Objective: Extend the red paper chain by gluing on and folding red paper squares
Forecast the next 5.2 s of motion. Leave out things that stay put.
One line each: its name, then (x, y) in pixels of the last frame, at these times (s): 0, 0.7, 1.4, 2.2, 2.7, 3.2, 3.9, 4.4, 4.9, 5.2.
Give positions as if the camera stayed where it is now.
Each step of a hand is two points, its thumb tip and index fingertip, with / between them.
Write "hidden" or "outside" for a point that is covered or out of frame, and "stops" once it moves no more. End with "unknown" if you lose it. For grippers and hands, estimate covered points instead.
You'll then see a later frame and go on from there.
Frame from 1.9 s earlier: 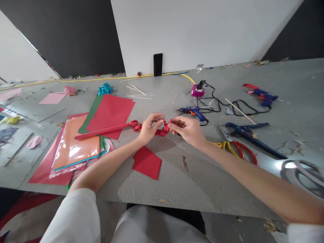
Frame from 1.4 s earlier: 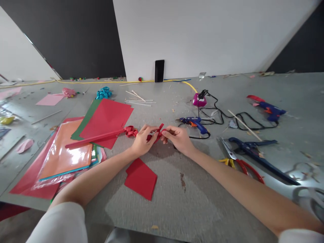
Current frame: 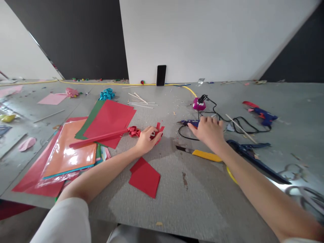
small blue glue gun: (194, 124) (198, 113) (196, 113) (201, 111) (190, 118) (183, 123) stops
right hand: (190, 123)/(200, 121) (190, 118)/(195, 118) (190, 118)/(193, 120) (193, 115)/(194, 118) (181, 123)/(188, 125) (176, 129)/(184, 131) (177, 129)/(183, 130) stops

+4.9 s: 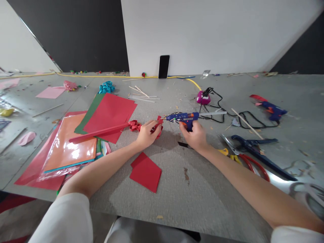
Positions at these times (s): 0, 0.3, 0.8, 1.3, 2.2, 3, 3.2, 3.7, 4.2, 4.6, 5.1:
red paper chain: (137, 126) (137, 126) (137, 126) (136, 126) (138, 126) (143, 127) stops
small blue glue gun: (184, 118) (185, 118) (185, 118) (185, 116) (192, 112) stops
left hand: (160, 125)/(163, 125) (160, 125)/(162, 125) (160, 125)/(163, 124) (160, 124)/(162, 126) (163, 126)/(165, 126) (170, 129)/(170, 134) (171, 128)/(170, 134) (172, 125)/(171, 134) (169, 126)/(165, 135) (165, 129)/(164, 136) (165, 129)/(163, 135)
right hand: (179, 124)/(184, 125) (179, 124)/(184, 125) (181, 123)/(185, 125) (181, 122)/(186, 125) (175, 118)/(173, 117) (178, 127)/(180, 131) (178, 127)/(181, 131) (180, 127)/(180, 125) (177, 130)/(177, 127) (175, 131)/(175, 129) (174, 131)/(174, 129)

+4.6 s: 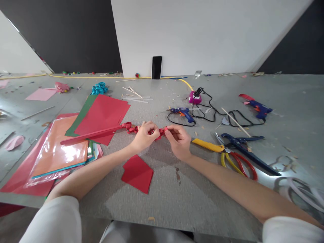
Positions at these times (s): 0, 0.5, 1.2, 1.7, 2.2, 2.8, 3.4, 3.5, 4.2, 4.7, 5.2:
red paper chain: (134, 129) (135, 129) (134, 129) (134, 128) (133, 126) (134, 126) (134, 126) (134, 126) (140, 120) stops
right hand: (165, 132)/(166, 129) (164, 132)/(165, 129) (165, 130)/(164, 135) (163, 131)/(164, 136) (159, 132)/(159, 137) (155, 137)/(158, 141) (155, 139)/(156, 142) (156, 138)/(156, 142) (161, 131)/(161, 134) stops

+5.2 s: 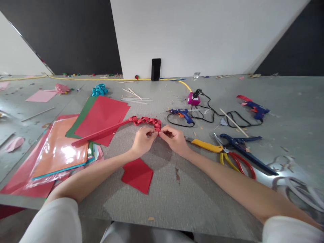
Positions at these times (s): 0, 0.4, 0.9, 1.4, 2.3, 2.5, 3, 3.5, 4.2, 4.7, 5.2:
red paper square: (138, 176) (138, 176) (138, 176) (138, 176) (138, 176) (138, 176) (138, 175) (137, 171) (143, 170) (173, 118) (168, 121)
left hand: (156, 132)/(156, 134) (157, 132)/(157, 133) (157, 132)/(157, 134) (156, 131)/(156, 134) (156, 132)/(156, 134) (154, 130)/(154, 132) (152, 128)/(151, 131) (151, 127)/(151, 130) (151, 127)/(150, 130) (150, 126)/(151, 129) (156, 129)/(154, 135)
right hand: (159, 133)/(160, 136) (160, 132)/(160, 135) (159, 132)/(160, 134) (159, 131)/(159, 134) (158, 132)/(159, 135) (160, 135)/(161, 136) (150, 181)/(139, 168) (148, 172)/(145, 169) (153, 169)/(146, 170) (176, 116)/(174, 117) (172, 121)/(171, 122)

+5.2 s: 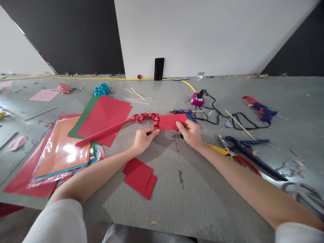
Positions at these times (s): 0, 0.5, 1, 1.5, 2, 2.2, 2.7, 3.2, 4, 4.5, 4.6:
small blue glue gun: (185, 112) (185, 112) (185, 112) (185, 112) (185, 114) (186, 113) (191, 107) (196, 108) (180, 116) stops
red paper square: (172, 122) (168, 127) (163, 128) (164, 127) (163, 126) (163, 127) (163, 127) (162, 130) stops
left hand: (159, 130)/(157, 136) (161, 131)/(157, 133) (157, 127)/(153, 133) (157, 128)/(155, 125) (155, 124)/(152, 130) (156, 125)/(152, 130) (156, 126)/(153, 130) (156, 127)/(154, 131) (157, 127)/(155, 133) (157, 127)/(157, 131) (157, 127)/(157, 131)
right hand: (176, 123)/(175, 124) (172, 126)/(171, 129) (171, 126)/(169, 130) (171, 126)/(169, 127) (181, 118)/(188, 112) (183, 117)/(193, 116) (188, 112)/(195, 111) (187, 114)/(194, 113) (173, 126)/(185, 118) stops

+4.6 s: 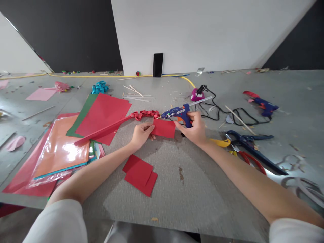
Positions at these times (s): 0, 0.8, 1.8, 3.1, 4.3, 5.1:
red paper square: (164, 128) (163, 129) (164, 130) (161, 126) (158, 122) (156, 120)
left hand: (157, 125)/(157, 129) (156, 125)/(157, 128) (155, 126)/(157, 129) (153, 123)/(154, 125) (149, 120)/(151, 122) (147, 119)/(148, 122)
right hand: (174, 123)/(184, 116) (174, 124)/(182, 117) (175, 123)/(182, 117) (177, 122)/(183, 117) (179, 119)/(185, 115) (181, 117)/(187, 114)

